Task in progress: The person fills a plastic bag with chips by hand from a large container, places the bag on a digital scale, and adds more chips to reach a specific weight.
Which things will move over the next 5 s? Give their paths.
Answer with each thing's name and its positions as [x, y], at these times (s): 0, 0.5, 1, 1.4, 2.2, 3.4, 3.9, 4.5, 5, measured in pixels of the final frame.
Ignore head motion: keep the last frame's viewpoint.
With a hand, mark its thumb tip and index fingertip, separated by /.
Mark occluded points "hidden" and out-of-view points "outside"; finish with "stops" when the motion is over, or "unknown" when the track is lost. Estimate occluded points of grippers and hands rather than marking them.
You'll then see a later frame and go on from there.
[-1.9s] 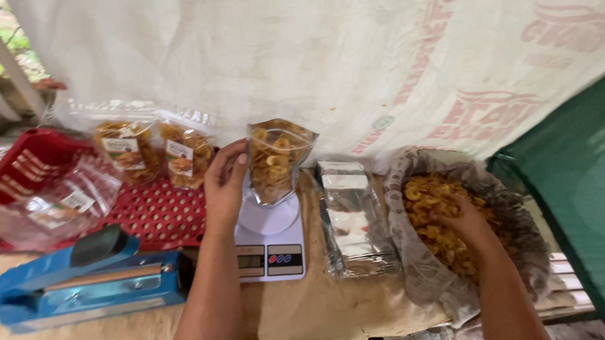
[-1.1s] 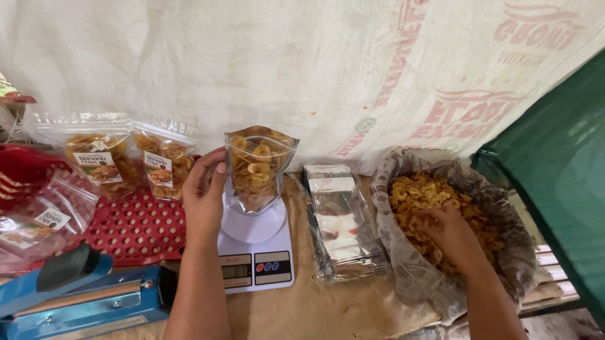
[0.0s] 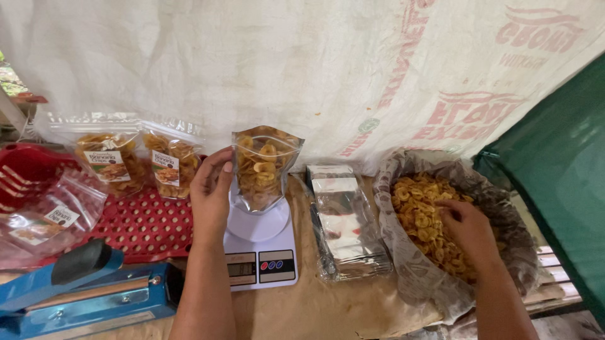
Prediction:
pinch of yellow banana chips: hidden [438, 212] [303, 134] [285, 132] hidden hidden hidden hidden hidden
right hand: [439, 214]/[436, 206] [434, 211]/[435, 205] [314, 136]/[309, 128] [288, 125]/[279, 116] [416, 173]/[417, 163] [326, 132]/[321, 121] [406, 149]/[408, 137] [426, 222]/[431, 212] [437, 195]/[443, 188]

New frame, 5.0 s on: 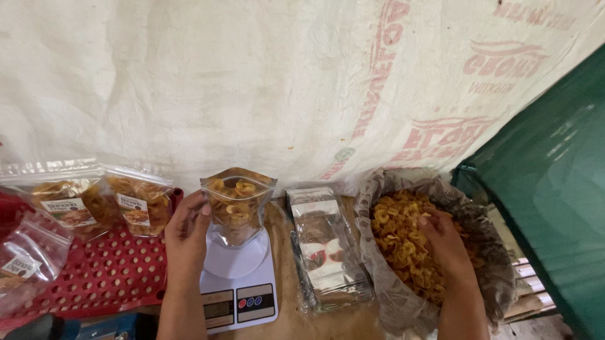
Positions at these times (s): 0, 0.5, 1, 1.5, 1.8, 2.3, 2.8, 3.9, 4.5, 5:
small yellow banana chip: hidden hidden hidden [413, 222] [407, 204] [247, 166] hidden hidden hidden hidden
right hand: [418, 216]/[424, 207] [417, 237]/[424, 230] [430, 226]/[430, 221] [413, 223]/[418, 219] [404, 210]/[407, 205] [247, 167]/[247, 158] [418, 216]/[428, 214] [273, 192]/[273, 193] [285, 194]/[279, 187] [295, 195]/[288, 188]

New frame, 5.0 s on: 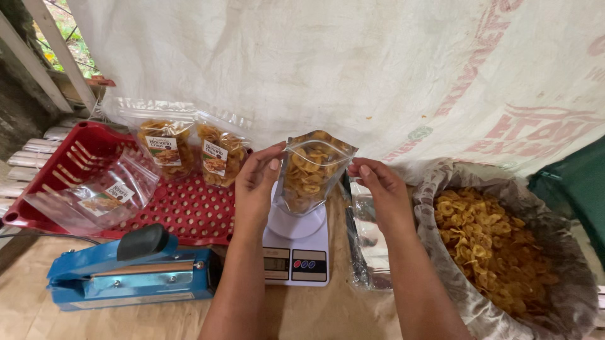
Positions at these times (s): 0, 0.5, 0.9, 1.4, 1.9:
clear silver zip pouch of banana chips: [311, 172] [312, 172] [305, 177] [304, 179] [303, 185]
left hand: [278, 161]/[280, 149] [296, 173]/[273, 137] [315, 173]/[285, 132] [319, 183]/[300, 132] [317, 179]/[305, 130]
right hand: [364, 168]/[356, 161] [350, 169]/[349, 152] [332, 162]/[330, 156] [336, 150]/[320, 149] [311, 164]/[312, 160]

